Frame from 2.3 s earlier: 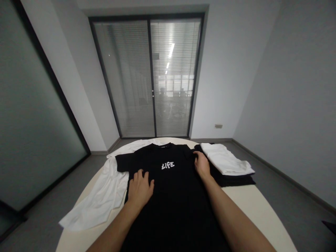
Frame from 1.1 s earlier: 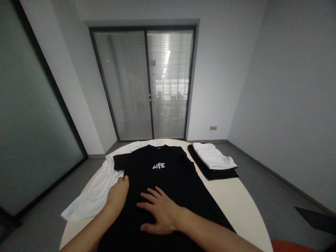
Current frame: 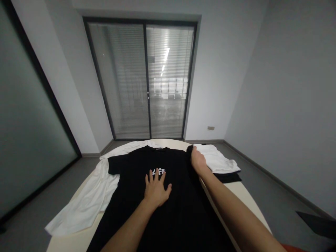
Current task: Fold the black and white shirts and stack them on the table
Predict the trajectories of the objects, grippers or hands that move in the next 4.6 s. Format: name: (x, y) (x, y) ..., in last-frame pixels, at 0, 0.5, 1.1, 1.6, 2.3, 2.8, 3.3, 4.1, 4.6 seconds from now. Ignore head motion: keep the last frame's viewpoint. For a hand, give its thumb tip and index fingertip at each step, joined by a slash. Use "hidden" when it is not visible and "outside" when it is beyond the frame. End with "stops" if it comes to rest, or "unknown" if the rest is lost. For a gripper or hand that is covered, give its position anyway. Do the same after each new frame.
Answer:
right hand: (195, 155)/(193, 151) (183, 155)/(190, 152) (197, 147)/(197, 144) (184, 165)/(182, 161) (191, 167)/(192, 168) (187, 157)/(188, 157) (183, 165)/(184, 161) (193, 173)/(189, 169) (195, 173)/(193, 171)

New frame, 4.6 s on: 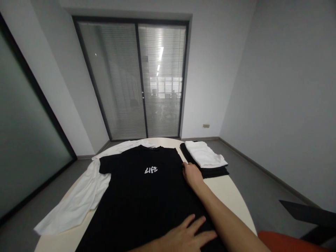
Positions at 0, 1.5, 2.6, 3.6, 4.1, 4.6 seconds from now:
black T-shirt with white and yellow print: (151, 199) (146, 198) (146, 200) (139, 199) (141, 194) (144, 193)
left hand: outside (165, 188)/(168, 176) (170, 225)/(178, 223) outside (167, 239)/(181, 228) (164, 221)/(172, 200)
right hand: (185, 168)/(183, 167) (169, 178)/(168, 168) (169, 176)/(163, 173) (159, 167)/(156, 165) (174, 155)/(173, 150) (167, 142)/(167, 142)

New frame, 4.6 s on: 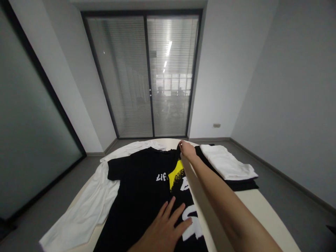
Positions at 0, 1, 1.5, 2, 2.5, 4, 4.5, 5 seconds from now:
black T-shirt with white and yellow print: (154, 202) (154, 202) (153, 204) (153, 205) (153, 208) (170, 210) (171, 206) (171, 206)
left hand: (182, 246)/(191, 220) (180, 229)/(175, 198) (180, 224)/(173, 196) (178, 224)/(173, 196) outside outside/(206, 230) (132, 166)/(126, 161) (125, 163)/(123, 157)
right hand: (180, 145)/(180, 145) (176, 154)/(179, 156) (168, 160)/(174, 157) (174, 156)/(175, 158) (181, 165)/(183, 166) (181, 164)/(185, 159) (163, 169)/(165, 162) (146, 193)/(142, 179)

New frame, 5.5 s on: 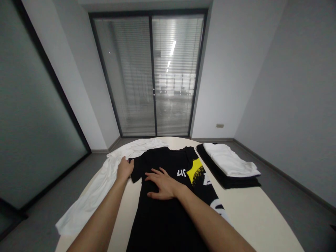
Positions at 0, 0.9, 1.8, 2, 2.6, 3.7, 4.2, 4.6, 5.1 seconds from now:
left hand: (133, 159)/(126, 156) (137, 152)/(136, 148) (147, 178)/(149, 175) (142, 178)/(144, 175) (144, 177)/(143, 177) (145, 176)/(144, 175) (146, 175)/(144, 177) (146, 173)/(145, 175) (159, 180)/(160, 177)
right hand: (149, 198)/(144, 182) (149, 198)/(144, 182) (165, 164)/(163, 164) (164, 167)/(162, 169) (162, 170)/(162, 167) (151, 152)/(153, 154) (152, 158)/(151, 155) (154, 160)/(154, 161) (154, 165)/(159, 159)

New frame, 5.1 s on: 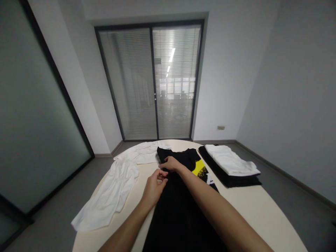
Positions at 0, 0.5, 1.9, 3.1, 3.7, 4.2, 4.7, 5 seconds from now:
black T-shirt with white and yellow print: (184, 200) (188, 200) (195, 202) (199, 206) stops
left hand: (165, 180)/(166, 177) (170, 201)/(183, 205) (186, 235)/(192, 240) outside outside unknown
right hand: (159, 166)/(164, 161) (172, 163)/(175, 157) (184, 178)/(181, 167) (187, 172)/(186, 166) stops

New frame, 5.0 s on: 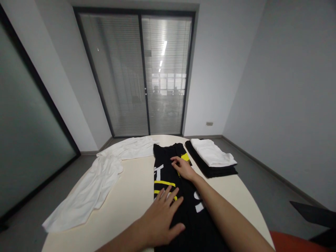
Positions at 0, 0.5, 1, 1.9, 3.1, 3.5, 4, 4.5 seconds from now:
black T-shirt with white and yellow print: (178, 195) (178, 189) (178, 185) (179, 187) (179, 189) (180, 187) stops
left hand: (182, 228)/(184, 199) (165, 190)/(168, 182) (166, 191)/(167, 178) (166, 194)/(167, 176) (166, 190)/(171, 176) (181, 216)/(194, 210) stops
right hand: (172, 164)/(170, 160) (164, 150)/(167, 146) (156, 145)/(157, 144) (165, 149)/(162, 145) (179, 150)/(182, 147) (176, 145)/(178, 144) (179, 145)/(178, 144) (179, 140)/(180, 139)

